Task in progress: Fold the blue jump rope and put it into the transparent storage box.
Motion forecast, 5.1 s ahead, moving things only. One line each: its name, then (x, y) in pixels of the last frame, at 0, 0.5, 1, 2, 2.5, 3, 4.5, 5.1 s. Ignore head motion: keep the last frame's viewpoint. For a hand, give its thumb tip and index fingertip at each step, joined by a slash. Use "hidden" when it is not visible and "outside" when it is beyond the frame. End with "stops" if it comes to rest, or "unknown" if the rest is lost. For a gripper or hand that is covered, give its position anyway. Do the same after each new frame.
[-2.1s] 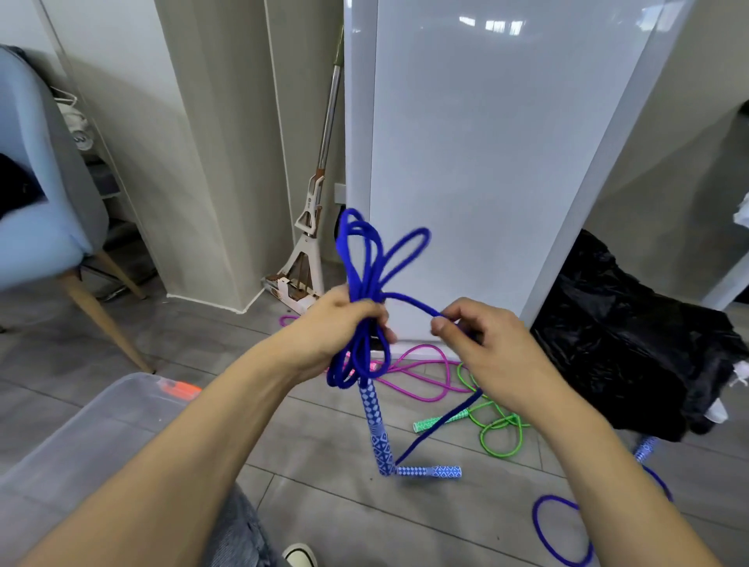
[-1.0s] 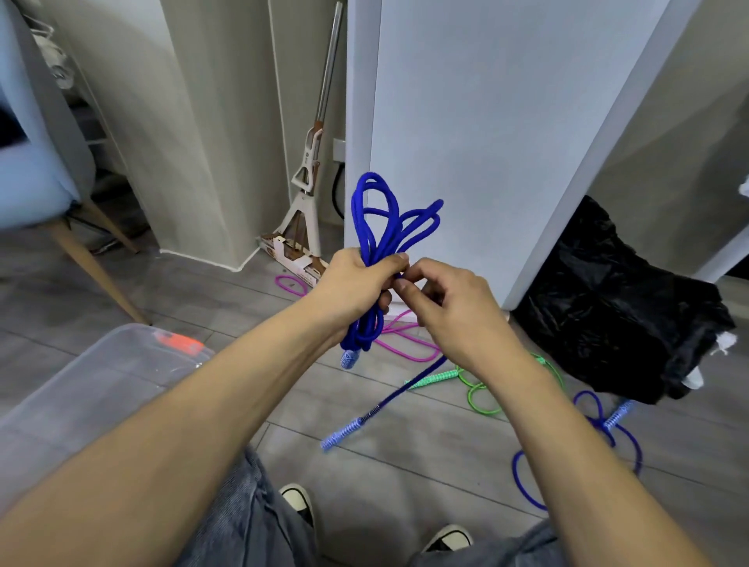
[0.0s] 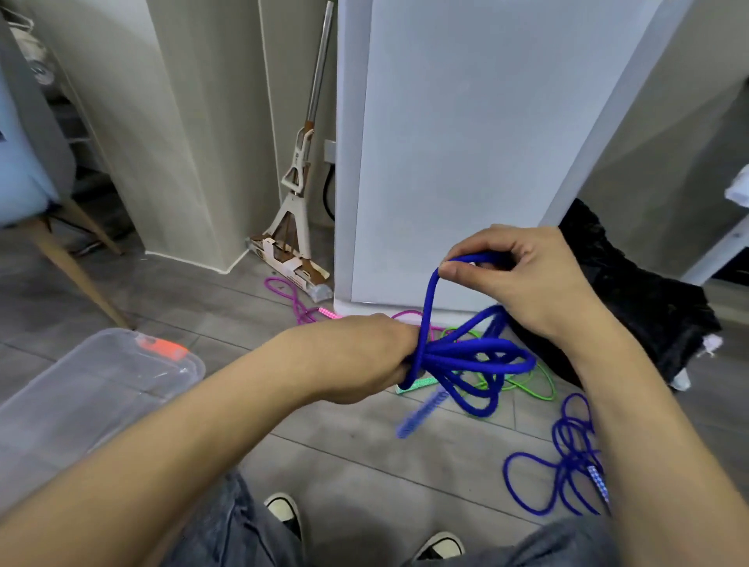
blue jump rope: (433, 354) (357, 244) (446, 362) (376, 297) (422, 270) (328, 227) (379, 227) (368, 218)
left hand: (415, 361)/(415, 358) (362, 254)/(358, 265) (440, 367)/(434, 362) (355, 306)/(359, 308) (424, 287)/(436, 300) (331, 234)/(345, 248) (386, 238)/(406, 248) (369, 230)/(388, 239)
right hand: (443, 270)/(447, 268) (416, 295)/(403, 310) (449, 295)/(461, 299) (388, 309)/(402, 313) (434, 290)/(436, 308) (449, 322)/(436, 332) (475, 229)/(470, 252) (458, 231)/(452, 249)

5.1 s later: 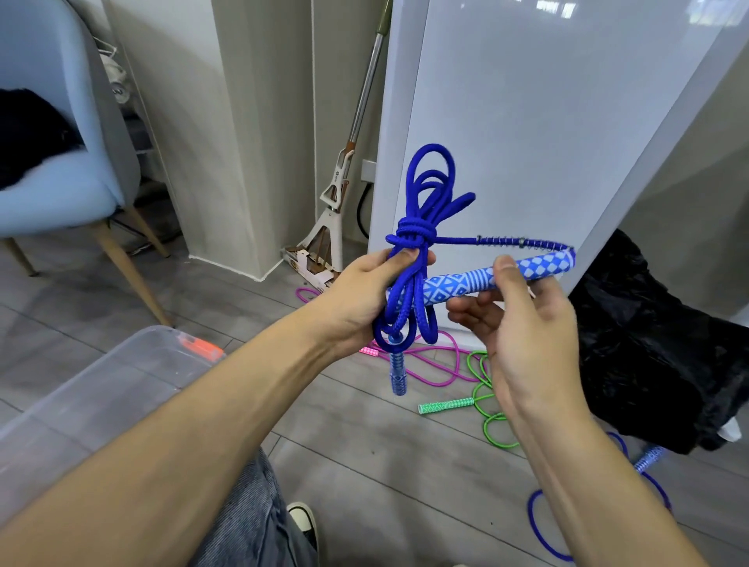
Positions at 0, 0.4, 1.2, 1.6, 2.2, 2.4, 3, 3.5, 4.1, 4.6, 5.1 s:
blue jump rope: (414, 241) (403, 246) (358, 256) (342, 260) (301, 260) (302, 262) (321, 291) (212, 307) (47, 359) (54, 410) (77, 446)
left hand: (413, 252)/(431, 261) (411, 254)/(425, 269) (378, 252)/(392, 253) (365, 239)/(373, 245) (329, 231)/(324, 246) (326, 240)/(327, 253) (376, 337)/(366, 291) (298, 343)/(282, 314) (143, 381)/(154, 358) (56, 466)/(55, 462) (55, 472)/(51, 472)
right hand: (502, 258)/(495, 275) (462, 267)/(467, 271) (376, 329)/(411, 304) (388, 348)/(388, 342) (410, 369)/(427, 376) (446, 371)/(447, 359) (397, 322)/(394, 303) (311, 299)/(312, 301) (131, 371)/(135, 369) (79, 444)/(98, 424) (110, 475)/(128, 456)

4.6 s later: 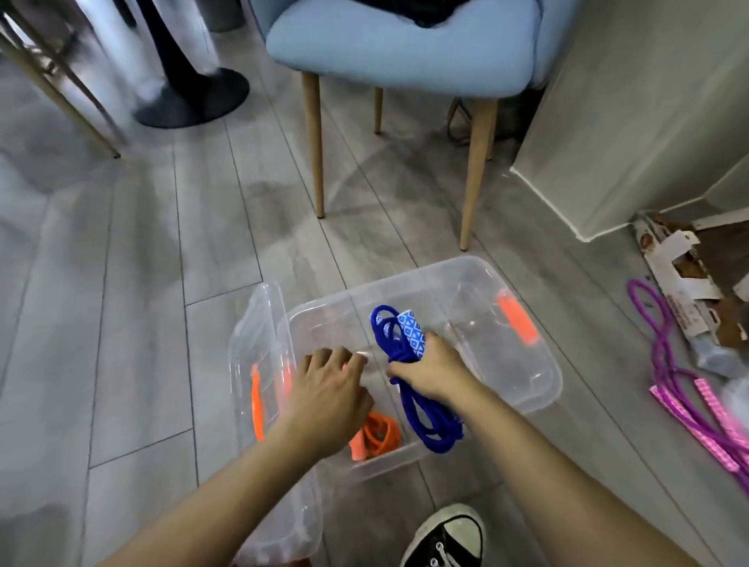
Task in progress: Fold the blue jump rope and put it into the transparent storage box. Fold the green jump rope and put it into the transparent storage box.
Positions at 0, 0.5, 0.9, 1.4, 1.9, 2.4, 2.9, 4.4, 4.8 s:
blue jump rope: (410, 368) (383, 378) (401, 424) stops
left hand: (366, 391)/(360, 370) (357, 380)/(350, 368) (414, 377)/(415, 350) outside/(725, 408) unknown
right hand: (385, 372)/(401, 352) (381, 394)/(395, 378) (450, 370)/(454, 328) outside unknown

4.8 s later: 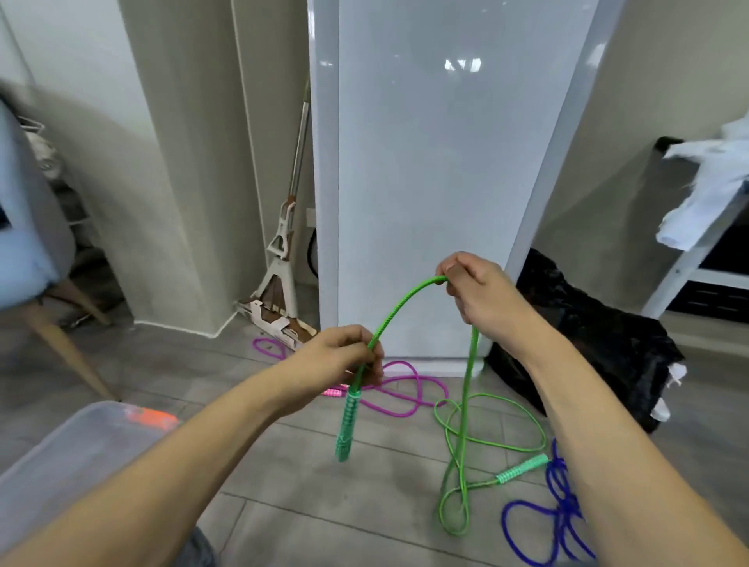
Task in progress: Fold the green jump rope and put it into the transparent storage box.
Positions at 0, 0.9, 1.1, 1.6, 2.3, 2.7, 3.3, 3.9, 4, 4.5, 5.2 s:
green jump rope: (438, 282) (358, 331) (362, 329) (313, 301) (353, 343) (360, 338) (316, 317) (353, 331) (353, 329) (324, 305) (339, 317)
left hand: (369, 357)/(378, 362) (339, 319)/(359, 330) (343, 321)/(361, 334) (295, 290)/(311, 296) (344, 323)/(358, 336) (344, 328)/(346, 348) (309, 307)/(322, 315) (346, 320)/(365, 327) (346, 320)/(365, 326) (302, 295)/(315, 302) (329, 312)/(339, 321)
right hand: (449, 266)/(437, 283) (358, 308)/(360, 329) (345, 315)/(355, 336) (357, 336)/(359, 361) (359, 336)/(365, 347) (370, 336)/(390, 352) (405, 308)/(404, 327) (347, 330)/(351, 337) (344, 336)/(348, 338) (349, 345)/(358, 366) (348, 348)/(355, 366)

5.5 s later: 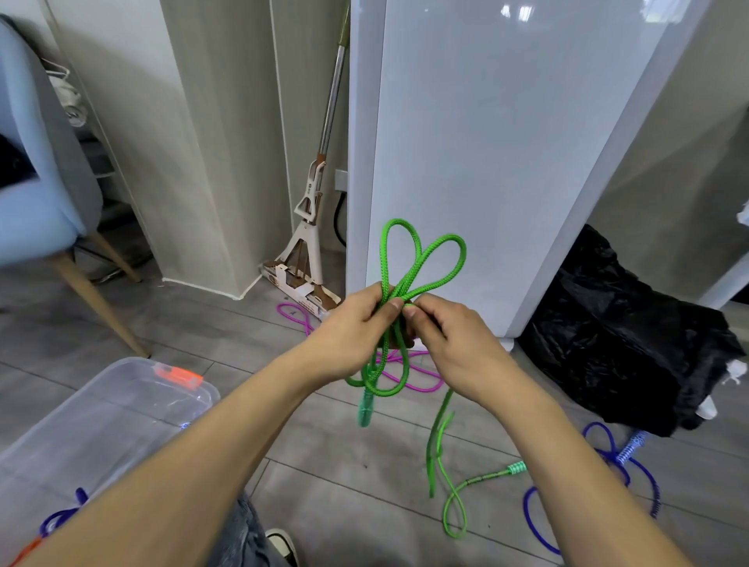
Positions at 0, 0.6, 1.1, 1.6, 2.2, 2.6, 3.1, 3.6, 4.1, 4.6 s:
green jump rope: (393, 306) (276, 251) (373, 296) (381, 304) (316, 266) (291, 259) (325, 280) (386, 319) (283, 264) (374, 306)
left hand: (399, 299)/(405, 314) (272, 250)/(287, 261) (372, 286)/(386, 294) (388, 295)/(399, 310) (310, 256)/(317, 264) (292, 252)/(296, 256) (332, 267)/(337, 276) (404, 310)/(395, 327) (287, 262)/(298, 271) (385, 298)/(394, 306)
right hand: (406, 307)/(410, 334) (472, 317)/(482, 340) (394, 295)/(398, 317) (384, 311)/(386, 321) (407, 352)/(405, 340) (434, 365)/(437, 375) (434, 326)/(431, 346) (410, 314)/(421, 333) (463, 309)/(469, 335) (430, 284)/(426, 301)

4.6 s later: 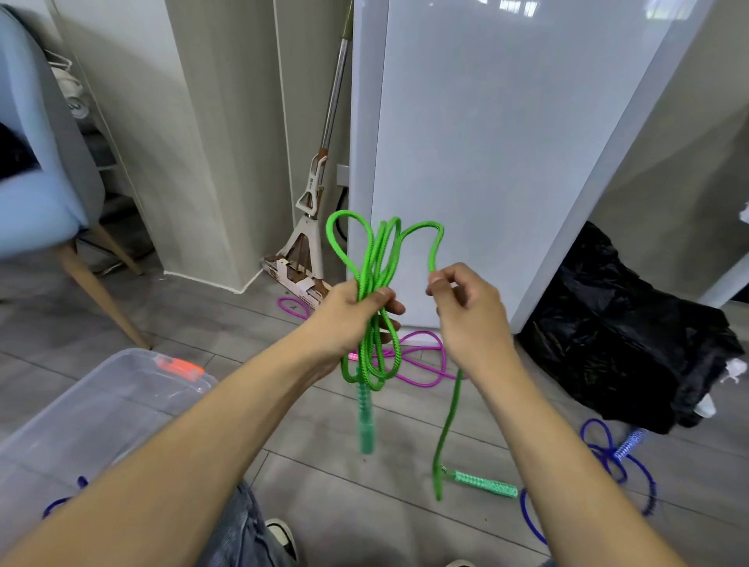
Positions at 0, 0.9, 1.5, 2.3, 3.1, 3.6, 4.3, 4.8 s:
green jump rope: (373, 298) (274, 259) (376, 331) (343, 273) (375, 274) (412, 370) (362, 295) (436, 337)
left hand: (385, 290)/(394, 299) (281, 256)/(289, 266) (357, 338)/(354, 337) (326, 284)/(327, 284) (369, 291)/(381, 296) (379, 369)/(388, 371) (342, 305)/(346, 301) (419, 351)/(434, 353)
right hand: (430, 276)/(426, 294) (433, 327)/(431, 349) (477, 250)/(469, 257) (392, 340)/(387, 348) (417, 309)/(398, 321) (421, 301)/(428, 302) (401, 342)/(398, 351) (443, 321)/(444, 323)

